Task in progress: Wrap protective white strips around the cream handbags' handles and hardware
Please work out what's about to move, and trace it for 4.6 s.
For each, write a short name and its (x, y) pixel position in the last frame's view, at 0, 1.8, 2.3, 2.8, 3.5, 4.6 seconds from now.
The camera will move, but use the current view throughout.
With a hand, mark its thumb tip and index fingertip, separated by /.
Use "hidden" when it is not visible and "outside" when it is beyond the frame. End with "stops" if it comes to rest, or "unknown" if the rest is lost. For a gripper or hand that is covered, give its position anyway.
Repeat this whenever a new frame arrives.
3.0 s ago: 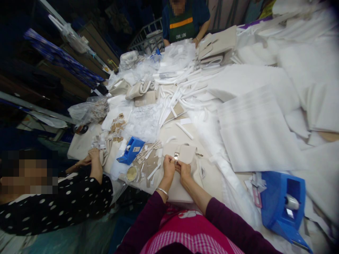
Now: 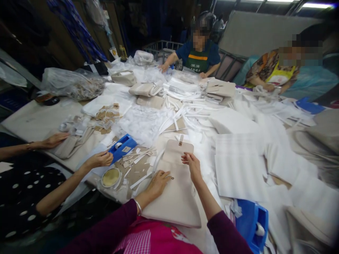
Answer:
large white foam sheet: (241, 166) hidden (241, 165) (281, 147) stops

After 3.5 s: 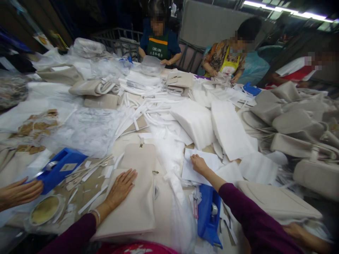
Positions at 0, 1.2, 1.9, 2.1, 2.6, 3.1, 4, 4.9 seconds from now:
cream handbag with metal clasp: (132, 194) (132, 194) (132, 194) (132, 194) (136, 199) (127, 203) stops
thin white tissue sheet: (201, 167) (201, 164) (207, 157) (184, 163) (129, 180) (127, 180) (127, 184) (132, 178)
right hand: (196, 163)/(192, 161) (201, 156)/(199, 157) (210, 147)/(209, 147) unknown

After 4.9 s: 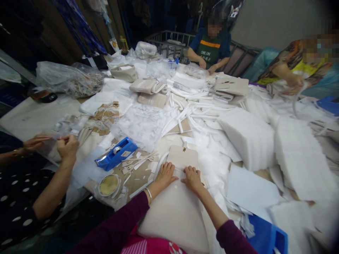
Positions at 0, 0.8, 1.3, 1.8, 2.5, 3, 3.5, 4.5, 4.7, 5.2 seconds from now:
cream handbag with metal clasp: (172, 205) (175, 204) (178, 191) (181, 181) (179, 173) (178, 193) (178, 210) (176, 205) (174, 203) (177, 206)
thin white tissue sheet: (177, 180) (179, 181) (179, 180) (181, 178) (180, 170) (181, 177) (179, 189) (179, 187) (179, 185) (178, 188)
white protective strip: hidden hidden hidden hidden (173, 120) (176, 128) (182, 170) (182, 173) hidden hidden
left hand: (177, 179)/(174, 170) (178, 176)/(175, 171) (173, 169)/(174, 169) (179, 174)/(179, 171) (181, 178)/(179, 170) (182, 177)/(178, 171) (182, 178)/(179, 168) (178, 179)/(182, 174) (177, 180)/(182, 175) (175, 181)/(180, 177)
right hand: (184, 180)/(185, 173) (184, 179)/(185, 173) (186, 180)/(183, 173) (185, 182)/(184, 173) (171, 126)/(169, 125) (178, 134)/(177, 131) (188, 172)/(183, 171) (186, 176)/(184, 174) (189, 165)/(187, 162) (181, 153)/(185, 155)

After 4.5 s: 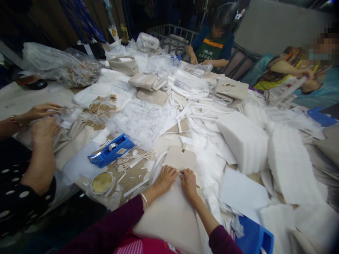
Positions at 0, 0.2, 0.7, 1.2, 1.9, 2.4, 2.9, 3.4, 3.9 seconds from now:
cream handbag with metal clasp: (171, 205) (169, 203) (170, 208) (169, 215) (173, 219) (173, 221) (174, 219) (174, 217) (168, 214)
thin white tissue sheet: (176, 188) (176, 185) (176, 187) (175, 195) (178, 201) stops
left hand: (175, 180)/(179, 174) (173, 181)/(179, 175) (172, 181)/(177, 178) (168, 191)/(171, 186) (167, 192)/(161, 171) (167, 193)/(162, 170) (167, 193)/(163, 171) (163, 192)/(164, 175) (160, 192)/(165, 180)
right hand: (183, 176)/(180, 175) (186, 166)/(184, 162) (179, 154)/(183, 155) (177, 191)/(177, 193) (173, 195)/(177, 194) (169, 199)/(174, 197) (170, 198)/(174, 198) (171, 195)/(169, 195) (167, 195)/(165, 193)

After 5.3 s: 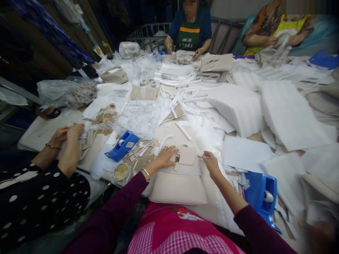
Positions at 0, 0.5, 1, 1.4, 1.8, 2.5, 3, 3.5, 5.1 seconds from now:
left hand: (174, 165)/(179, 151) (179, 161)/(181, 152) (178, 164)/(180, 154) (172, 170)/(171, 155) (168, 170)/(166, 157) (167, 170)/(166, 160) (167, 171)/(161, 153) (167, 172)/(162, 153) (164, 171)/(165, 155)
right hand: (203, 156)/(203, 152) (203, 153)/(201, 151) (188, 159)/(180, 149) (181, 166)/(175, 157) (178, 168)/(174, 164) (176, 165)/(176, 165) (175, 164)/(177, 164) (173, 168)/(176, 168) (172, 168)/(172, 169)

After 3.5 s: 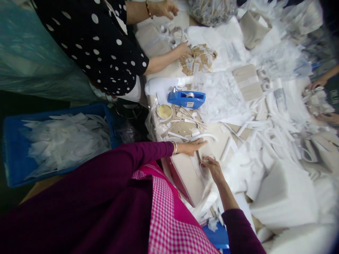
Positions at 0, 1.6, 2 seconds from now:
left hand: (192, 154)/(207, 142) (191, 152)/(206, 145) (202, 157)/(203, 160)
right hand: (204, 162)/(205, 164) (197, 157)/(194, 156) (204, 177)/(204, 168)

